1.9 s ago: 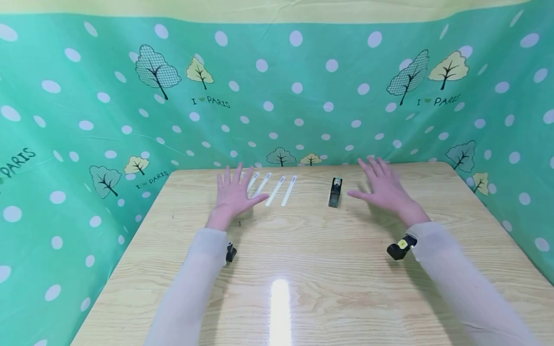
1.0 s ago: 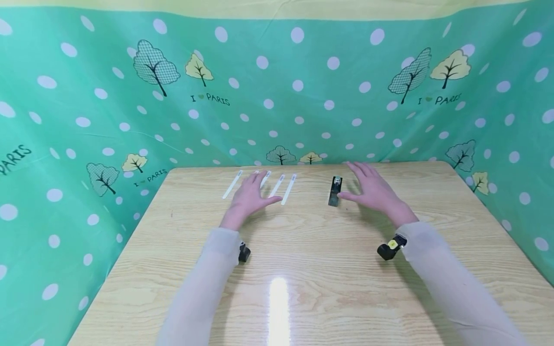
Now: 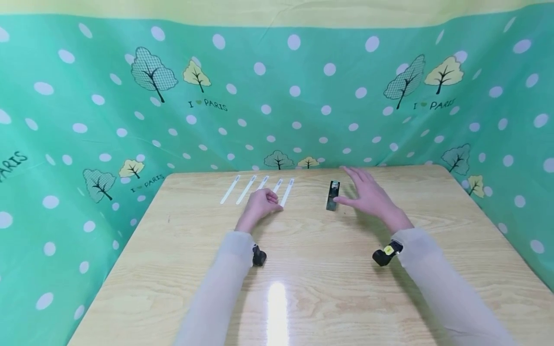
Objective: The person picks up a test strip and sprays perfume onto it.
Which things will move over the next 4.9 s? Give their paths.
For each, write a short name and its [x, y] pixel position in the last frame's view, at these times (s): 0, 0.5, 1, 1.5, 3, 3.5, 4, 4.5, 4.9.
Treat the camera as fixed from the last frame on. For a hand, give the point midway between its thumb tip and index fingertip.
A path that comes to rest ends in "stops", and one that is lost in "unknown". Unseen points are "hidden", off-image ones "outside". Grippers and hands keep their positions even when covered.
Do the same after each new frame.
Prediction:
dark glass perfume bottle: [332, 195] [332, 195] [332, 195] [332, 195] [331, 194] [327, 188] [322, 184] [315, 175] [312, 173]
white paper test strip: [287, 193] [284, 192] [292, 193] [293, 194] [293, 185] [291, 179] [288, 174] [288, 169] [288, 169]
left hand: [276, 205] [275, 205] [273, 205] [274, 206] [277, 202] [275, 195] [272, 190] [270, 186] [269, 185]
right hand: [336, 182] [336, 182] [334, 184] [332, 187] [330, 189] [326, 180] [320, 174] [310, 166] [304, 165]

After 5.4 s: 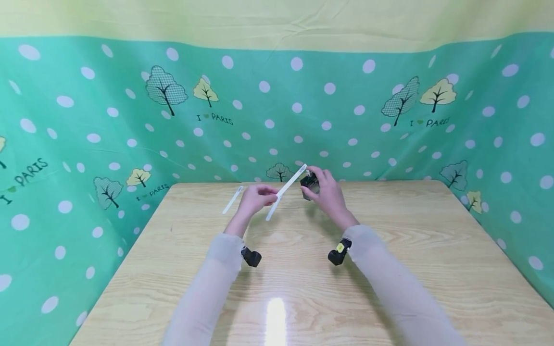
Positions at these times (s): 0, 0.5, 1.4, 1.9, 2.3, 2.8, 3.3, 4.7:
dark glass perfume bottle: [309, 185] [308, 184] [316, 189] [321, 191] [325, 192] [326, 191] [329, 193] [326, 197]
white paper test strip: [292, 181] [295, 180] [285, 180] [275, 180] [267, 179] [248, 178] [230, 181] [206, 203]
left hand: [274, 196] [276, 196] [267, 195] [258, 196] [249, 195] [231, 195] [214, 198] [184, 213]
right hand: [302, 177] [301, 178] [309, 180] [315, 183] [318, 184] [320, 183] [323, 184] [321, 189]

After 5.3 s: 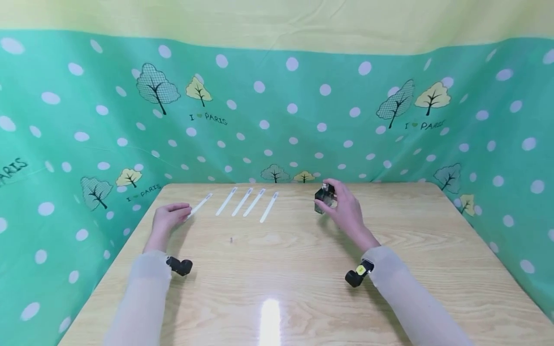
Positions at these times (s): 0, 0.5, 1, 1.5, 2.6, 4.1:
left hand: [183, 208] [197, 202] [215, 202] [227, 204] [251, 213] [257, 222]

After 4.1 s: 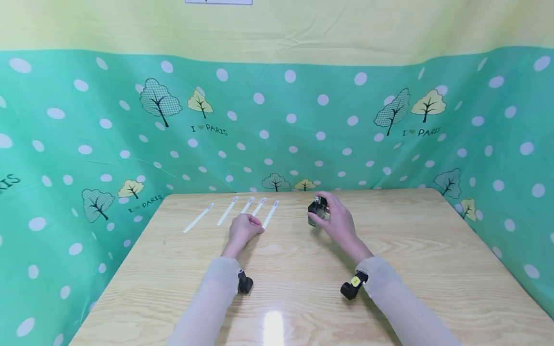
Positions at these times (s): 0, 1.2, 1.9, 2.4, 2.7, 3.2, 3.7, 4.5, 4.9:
white paper test strip: [270, 214] [276, 217] [277, 217] [284, 226] [284, 228] [285, 229] [284, 226] [276, 217] [274, 209]

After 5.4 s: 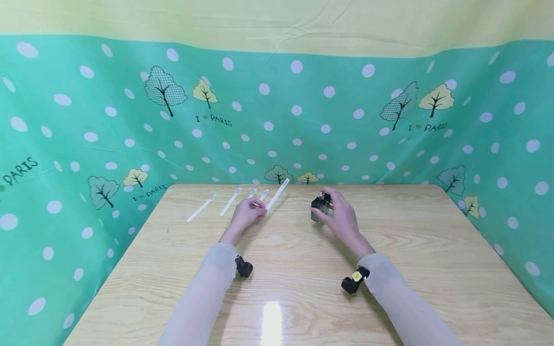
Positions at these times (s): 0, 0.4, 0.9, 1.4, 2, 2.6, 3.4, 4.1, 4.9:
white paper test strip: [277, 195] [279, 193] [282, 193] [287, 196] [293, 199] [295, 201] [297, 201] [294, 200] [284, 196]
left hand: [263, 211] [263, 210] [265, 210] [271, 213] [275, 216] [277, 217] [279, 218] [276, 217] [267, 214]

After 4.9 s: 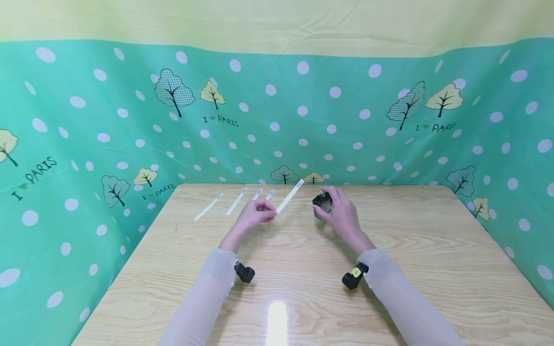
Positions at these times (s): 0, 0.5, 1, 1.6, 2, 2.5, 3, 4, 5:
dark glass perfume bottle: [322, 205] [322, 204] [320, 204] [314, 209] [315, 211] [319, 213] [320, 216] [321, 218] [324, 218]
white paper test strip: [290, 196] [278, 193] [266, 191] [260, 193] [253, 191] [240, 191] [225, 188] [203, 192] [198, 203]
left hand: [272, 214] [261, 210] [250, 209] [243, 210] [237, 209] [223, 207] [211, 204] [190, 207] [177, 211]
right hand: [315, 198] [315, 196] [315, 198] [312, 205] [312, 207] [315, 209] [317, 211] [318, 214] [321, 214]

